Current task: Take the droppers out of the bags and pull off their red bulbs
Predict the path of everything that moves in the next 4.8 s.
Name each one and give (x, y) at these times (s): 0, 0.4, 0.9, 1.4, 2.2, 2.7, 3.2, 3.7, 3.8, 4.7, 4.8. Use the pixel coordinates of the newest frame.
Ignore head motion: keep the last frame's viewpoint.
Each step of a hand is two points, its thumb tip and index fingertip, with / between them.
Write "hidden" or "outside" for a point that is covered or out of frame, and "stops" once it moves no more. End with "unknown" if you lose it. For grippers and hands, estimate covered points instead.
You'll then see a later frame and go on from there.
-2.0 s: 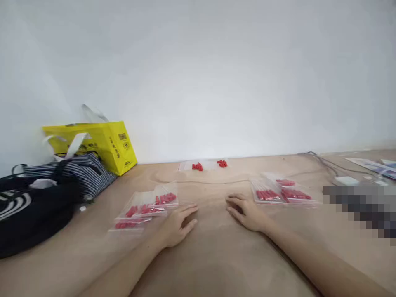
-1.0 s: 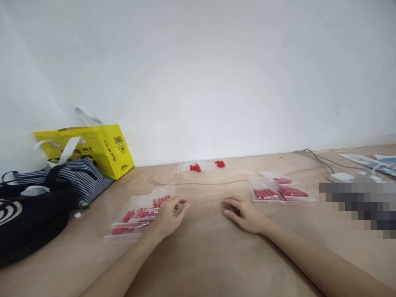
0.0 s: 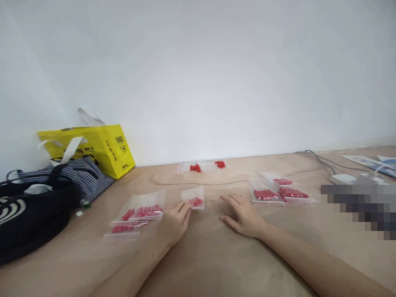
clear zip bag for droppers: (193, 198) (210, 200) (212, 199) (212, 196) (211, 198) (212, 198) (215, 210) (216, 208) (216, 208) (214, 205) (214, 203)
left hand: (192, 210)/(197, 210) (205, 210)/(206, 208) (206, 205)/(207, 206) (210, 204)/(209, 207) (211, 204)/(207, 212) (214, 212)/(209, 217) (201, 208)/(195, 207) (206, 215)/(208, 206) (206, 213)/(207, 207) (199, 207)/(200, 210) (202, 212)/(203, 218)
right hand: (225, 218)/(219, 199) (221, 212)/(219, 216) (226, 211)/(224, 213) (211, 212)/(210, 213) (213, 209)/(215, 218) (219, 203)/(219, 209) (221, 205)/(218, 201) (225, 210)/(224, 199) (225, 209)/(224, 198) (203, 227)/(209, 207) (207, 221)/(210, 207)

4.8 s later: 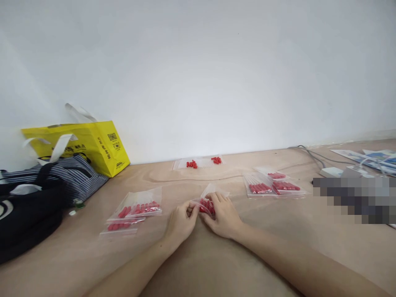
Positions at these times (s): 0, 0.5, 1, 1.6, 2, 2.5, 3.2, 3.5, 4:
clear zip bag for droppers: (210, 199) (210, 203) (198, 205) stops
bunch of red-bulb droppers: hidden hidden hidden hidden (217, 202) (235, 187) (224, 197) (222, 195) (223, 192)
left hand: (198, 208)/(200, 213) (204, 211)/(208, 193) (198, 213)/(199, 205) (197, 215)/(200, 207) (195, 214)/(199, 206) (185, 213)/(188, 210) (188, 213)/(192, 207) stops
right hand: (204, 216)/(206, 202) (224, 211)/(219, 209) (213, 214)/(211, 205) (212, 218)/(214, 207) (220, 213)/(217, 202) (240, 190)/(238, 185) (224, 200)/(225, 196) (224, 198)/(226, 200) (224, 194)/(223, 194)

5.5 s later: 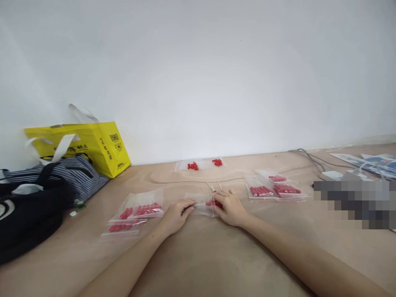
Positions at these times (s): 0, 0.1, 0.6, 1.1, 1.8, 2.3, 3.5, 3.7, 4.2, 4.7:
clear zip bag for droppers: (200, 205) (200, 204) (193, 196) (189, 195) (170, 188) stops
clear zip bag for droppers: (148, 204) (148, 204) (148, 204) (148, 204) (146, 207) (147, 204) (191, 207) stops
bunch of red-bulb droppers: (209, 204) (214, 202) (235, 185) (225, 194) (224, 194) (225, 197) (224, 192) stops
left hand: (193, 208)/(198, 203) (192, 208)/(197, 203) (186, 205)/(188, 197) (194, 211)/(191, 196) (161, 215)/(161, 210) (154, 207)/(160, 208) (206, 201)/(205, 206) (208, 202)/(205, 208) stops
right hand: (213, 207)/(214, 207) (218, 205)/(215, 204) (237, 187)/(234, 186) (229, 200)/(225, 198) (229, 201)/(225, 197) (222, 206)/(215, 195) (206, 212)/(212, 213) (201, 215)/(210, 216) (212, 210)/(212, 217) (206, 206)/(209, 215)

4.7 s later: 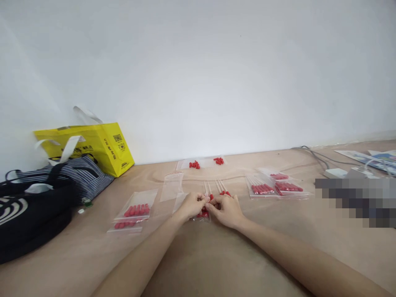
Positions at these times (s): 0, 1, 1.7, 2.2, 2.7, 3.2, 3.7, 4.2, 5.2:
clear zip bag for droppers: (193, 206) (197, 208) (196, 210) (196, 210) (198, 211) stops
red-bulb dropper: hidden hidden hidden hidden (215, 208) (243, 202) (254, 195) (240, 181) (240, 185)
red-bulb dropper: hidden hidden hidden hidden (214, 213) (235, 208) (244, 199) (229, 227) (219, 232)
left hand: (211, 197)/(207, 208) (195, 217)/(197, 200) (195, 218)/(198, 201) (194, 218)/(199, 202) unknown
right hand: (208, 203)/(211, 213) (209, 215)/(208, 208) (208, 222)/(207, 210) (209, 218)/(209, 214) (220, 218)/(216, 210) (249, 206)/(244, 202) (258, 200)/(254, 197) (239, 183)/(240, 181) (221, 226)/(226, 231)

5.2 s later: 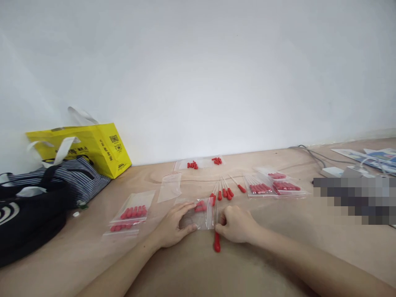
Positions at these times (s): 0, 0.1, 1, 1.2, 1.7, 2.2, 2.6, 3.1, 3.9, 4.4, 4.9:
red-bulb dropper: (217, 233) (213, 235) (234, 189) (232, 190) hidden hidden hidden hidden hidden hidden hidden
bunch of red-bulb droppers: (197, 207) (197, 207) (196, 206) (196, 206) (195, 209) (194, 211) (194, 211) (197, 212) (206, 215) (220, 218) (240, 182)
right hand: (219, 227)/(224, 232) (215, 229)/(222, 234) (232, 183)/(236, 190) (230, 184)/(233, 185) (228, 186)/(227, 186) (206, 206)/(204, 208) (215, 215)/(214, 217) (206, 216)/(203, 208) (210, 219)/(214, 213) (230, 222)/(228, 220) (242, 183)/(245, 184)

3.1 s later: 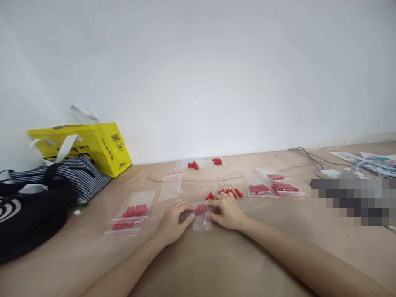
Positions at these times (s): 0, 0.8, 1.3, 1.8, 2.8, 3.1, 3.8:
clear zip bag for droppers: (195, 214) (196, 216) (200, 217) (196, 213) (166, 188) (164, 191) (164, 191)
bunch of red-bulb droppers: (198, 211) (207, 214) (221, 217) (240, 182) (236, 190) stops
left hand: (193, 215)/(195, 212) (195, 220)/(199, 209) (194, 223)/(198, 210) (189, 213)/(185, 201) (160, 190)/(162, 183) (142, 199)/(133, 194) unknown
right hand: (207, 215)/(204, 207) (210, 218)/(215, 213) (230, 221)/(229, 219) (242, 183)/(245, 184) (231, 190)/(233, 192) (232, 191)/(233, 192) (229, 196)/(228, 196)

